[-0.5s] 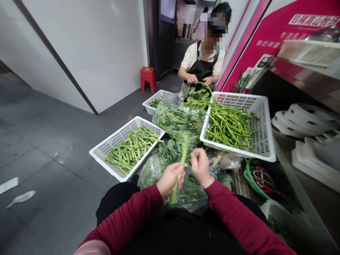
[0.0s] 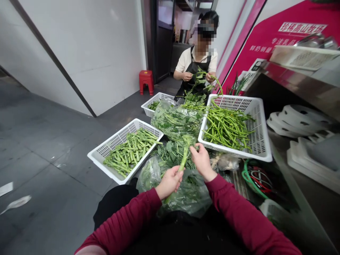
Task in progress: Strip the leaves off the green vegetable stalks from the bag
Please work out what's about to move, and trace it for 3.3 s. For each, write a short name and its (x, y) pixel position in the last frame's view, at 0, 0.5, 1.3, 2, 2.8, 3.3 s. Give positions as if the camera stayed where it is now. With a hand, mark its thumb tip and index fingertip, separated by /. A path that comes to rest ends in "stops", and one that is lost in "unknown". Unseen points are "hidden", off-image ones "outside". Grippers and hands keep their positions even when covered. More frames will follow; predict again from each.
green vegetable stalk: (185, 154) (173, 150) (179, 153) (182, 153) (183, 159) (189, 165)
left hand: (184, 170)/(185, 169) (171, 163)/(172, 156) (175, 168)/(177, 160) (172, 165)/(174, 154) (183, 173)/(184, 165) (183, 179)/(188, 175)
right hand: (190, 148)/(192, 149) (183, 143)/(185, 145) (187, 143)/(189, 143) (194, 155)/(197, 154) (195, 156)/(194, 151) (196, 154)/(200, 157)

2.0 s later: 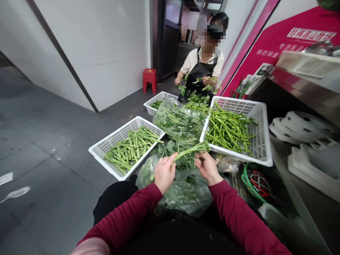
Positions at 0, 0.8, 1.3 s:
green vegetable stalk: (185, 152) (186, 158) (191, 163)
left hand: (174, 163)/(177, 153) (185, 171)/(186, 164) (185, 177)/(190, 173)

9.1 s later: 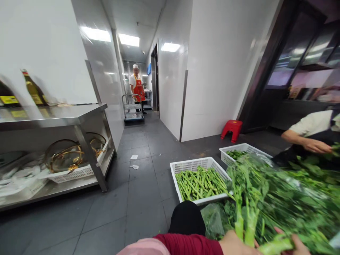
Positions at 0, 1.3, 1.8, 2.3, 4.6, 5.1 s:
bunch of leafy green stalks: hidden (244, 218) (246, 217) (248, 215) (246, 211) (250, 214)

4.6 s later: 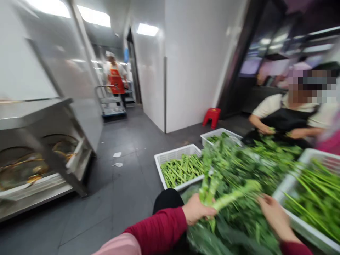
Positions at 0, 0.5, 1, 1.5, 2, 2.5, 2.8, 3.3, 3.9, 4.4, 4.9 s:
bunch of leafy green stalks: (216, 193) (220, 194) (214, 190) (179, 166) (223, 194) (220, 195) (224, 195) (233, 203) (231, 203) (203, 183) hidden
left hand: (220, 215)/(216, 206) (219, 212)/(214, 201) (218, 209)/(215, 201) (187, 170)/(187, 172) (227, 211)/(226, 210) (225, 201)/(223, 202) (223, 202)/(230, 208) (235, 219)/(233, 214) (230, 212)/(235, 214) (208, 186)/(207, 188) unknown

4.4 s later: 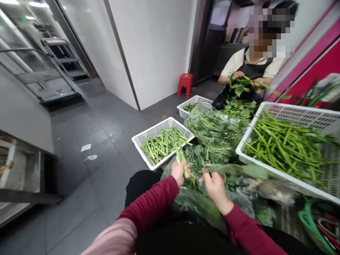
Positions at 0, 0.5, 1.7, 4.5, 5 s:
bunch of leafy green stalks: (182, 159) hidden (224, 178) hidden hidden
clear plastic bag of greens: (195, 198) (195, 198) (195, 198) (209, 188) (212, 188)
right hand: (204, 168)/(206, 176) (217, 162)/(215, 164) (233, 172)/(233, 172) (245, 175)/(246, 178) (253, 178)/(252, 180)

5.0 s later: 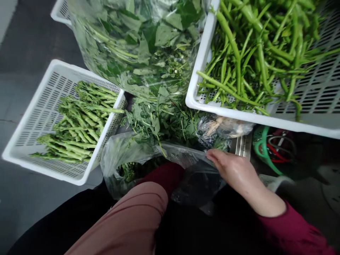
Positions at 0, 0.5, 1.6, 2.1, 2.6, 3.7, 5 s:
bunch of leafy green stalks: hidden hidden outside outside outside outside (32, 229)
clear plastic bag of greens: (165, 170) (164, 173) (143, 197) stops
right hand: (209, 158)/(208, 154) (212, 154)/(213, 152) outside outside/(113, 241) outside/(114, 228) outside/(109, 241) (96, 237)/(111, 211)

